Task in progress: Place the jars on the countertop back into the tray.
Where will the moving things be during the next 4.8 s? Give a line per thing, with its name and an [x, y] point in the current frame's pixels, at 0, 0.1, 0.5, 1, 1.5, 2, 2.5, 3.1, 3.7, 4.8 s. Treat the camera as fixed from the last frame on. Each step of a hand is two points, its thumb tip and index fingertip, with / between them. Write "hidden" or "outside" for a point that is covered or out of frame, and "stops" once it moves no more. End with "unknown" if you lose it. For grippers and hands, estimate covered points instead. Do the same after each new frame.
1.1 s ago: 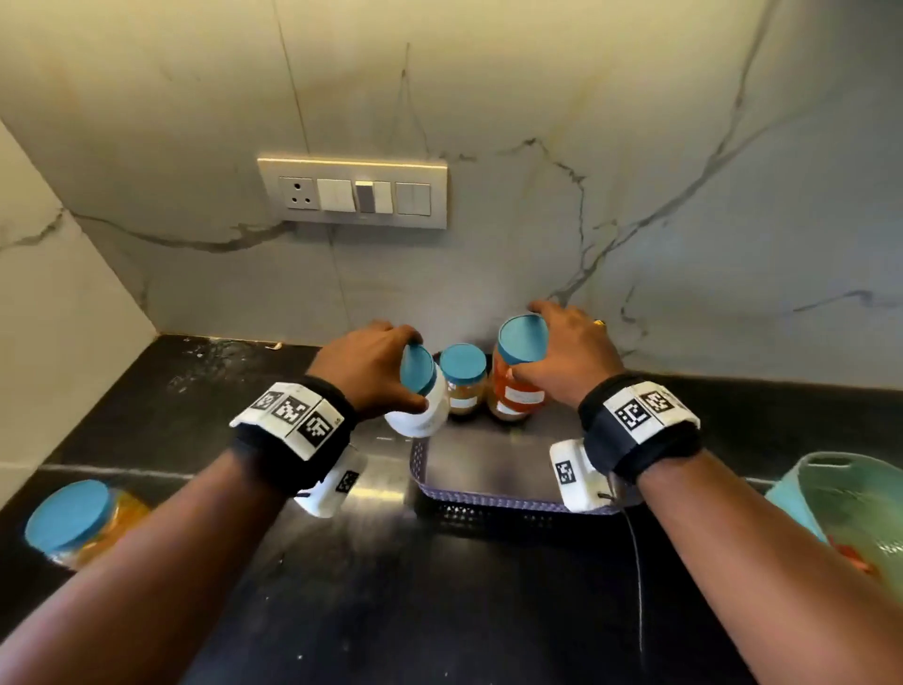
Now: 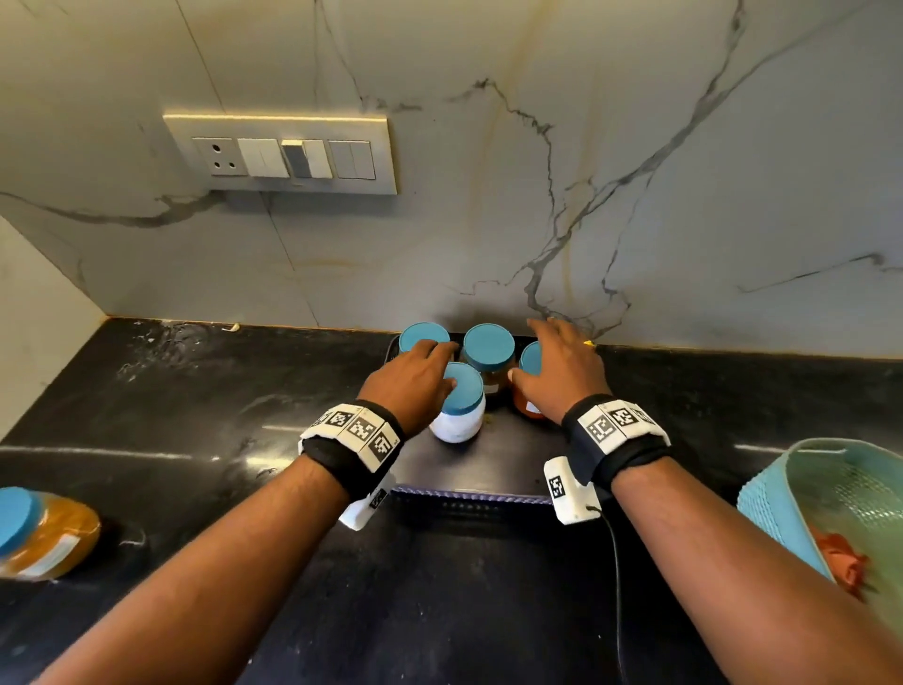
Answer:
red spice jar with blue lid: [529, 381] [533, 377] [550, 362] stops
orange-yellow jar with blue lid: [42, 534] [42, 534] [42, 534] [31, 541] [252, 491] [508, 422] [500, 414] [508, 397] stops
dark plastic tray: [487, 445] [487, 445] [487, 445] [487, 445] [487, 445] [487, 445] [487, 445] [487, 445] [487, 445] [485, 407]
left hand: [456, 382]/[453, 339] [407, 376]/[416, 344] [211, 490]/[208, 470] [62, 535]/outside [289, 498]/[256, 365] [435, 385]/[422, 332] [435, 415]/[409, 317] [419, 351]/[409, 325] [405, 431]/[377, 371] [417, 442]/[397, 402]
right hand: [515, 370]/[534, 322] [488, 366]/[499, 327] [249, 495]/[242, 467] [201, 553]/[198, 538] [246, 515]/[244, 412] [499, 433]/[533, 367] [517, 433]/[530, 371] [556, 358]/[569, 339] [592, 438]/[621, 402] [566, 454]/[588, 428]

